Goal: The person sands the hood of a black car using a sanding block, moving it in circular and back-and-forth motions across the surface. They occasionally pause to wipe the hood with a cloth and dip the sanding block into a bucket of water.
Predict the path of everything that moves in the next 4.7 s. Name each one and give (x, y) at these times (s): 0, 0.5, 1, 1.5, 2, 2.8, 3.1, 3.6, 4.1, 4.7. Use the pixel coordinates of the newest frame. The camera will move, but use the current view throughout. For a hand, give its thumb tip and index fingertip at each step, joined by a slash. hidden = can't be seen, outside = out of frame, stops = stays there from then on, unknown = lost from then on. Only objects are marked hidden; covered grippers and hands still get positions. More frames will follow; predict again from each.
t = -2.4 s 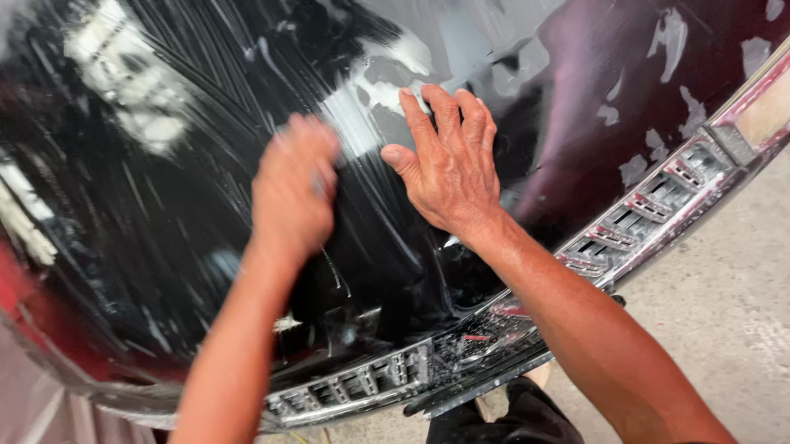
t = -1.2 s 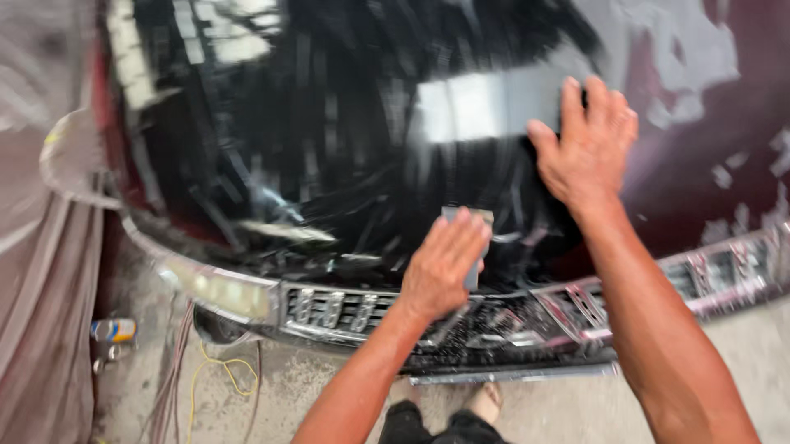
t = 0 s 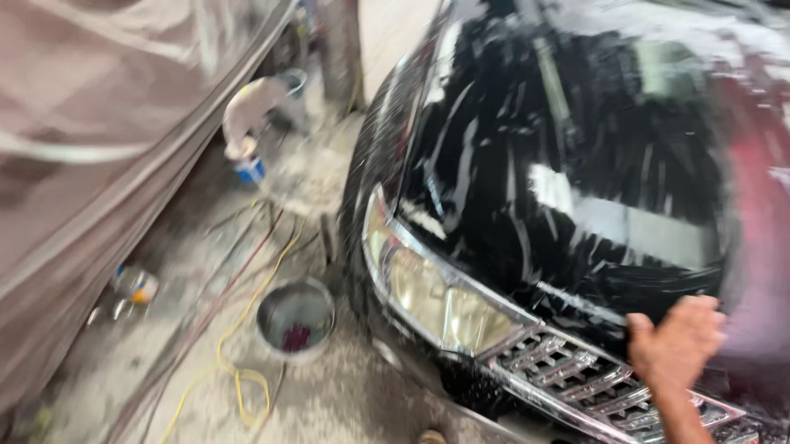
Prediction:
gray sanding block: hidden hidden hidden (227, 242) (228, 314) (299, 371) (296, 366) (288, 355) (375, 250) (450, 331)
purple cloth: (296, 337) (296, 337) (296, 337) (296, 337) (296, 337) (296, 337) (291, 331) (282, 321) (348, 225) (498, 199)
right hand: (632, 312)/(696, 295) (477, 254)/(530, 232) (496, 248)/(544, 238) (249, 245)/(268, 217) (238, 328)/(250, 302) (297, 362)/(303, 371) (293, 374)/(296, 384) (279, 347)/(287, 355) (361, 238)/(370, 236) (447, 326)/(457, 323)

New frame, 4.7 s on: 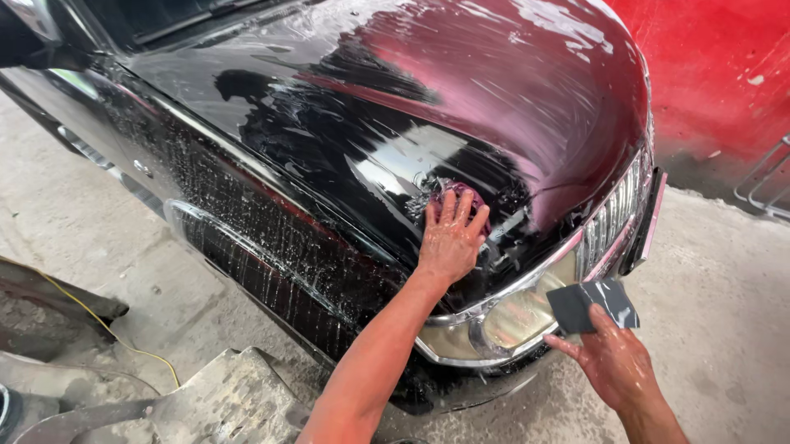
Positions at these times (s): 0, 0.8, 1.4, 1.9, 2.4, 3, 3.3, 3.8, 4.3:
gray sanding block: (592, 306) (458, 194) (373, 134) (262, 94) (377, 110) (370, 110) (221, 64) (242, 69) (383, 103)
purple cloth: (458, 205) (235, 99) (218, 97) (210, 100) (213, 105) (213, 103) (213, 101) (213, 99) (213, 106)
left hand: (481, 235)/(483, 205) (225, 97)/(224, 91) (210, 92)/(211, 89) (203, 93)/(198, 83) (206, 97)/(202, 86) (206, 94)/(201, 84) (203, 92)/(198, 81) (205, 93)/(199, 82) (206, 96)/(202, 86)
right hand: (595, 305)/(575, 297) (446, 207)/(468, 183) (367, 148)/(371, 123) (266, 109)/(268, 92) (369, 119)/(374, 101) (364, 117)/(362, 100) (229, 77)/(233, 65) (247, 78)/(252, 69) (372, 108)/(373, 90)

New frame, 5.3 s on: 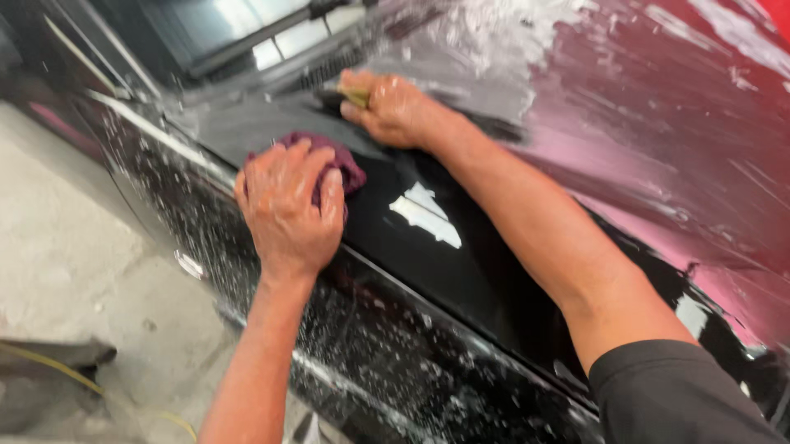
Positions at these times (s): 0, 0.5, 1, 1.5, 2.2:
gray sanding block: (344, 95) (398, 115) (568, 235) (468, 191) (485, 194)
purple cloth: (318, 166) (318, 164) (318, 166) (269, 152) (264, 152)
left hand: (334, 176)/(325, 154) (337, 174)/(328, 154) (338, 174)/(327, 155) (286, 149)/(278, 142) (269, 149)/(261, 139)
right hand: (359, 117)/(354, 88) (403, 138)/(390, 113) (559, 244)/(537, 203) (463, 215)/(439, 177) (472, 212)/(444, 180)

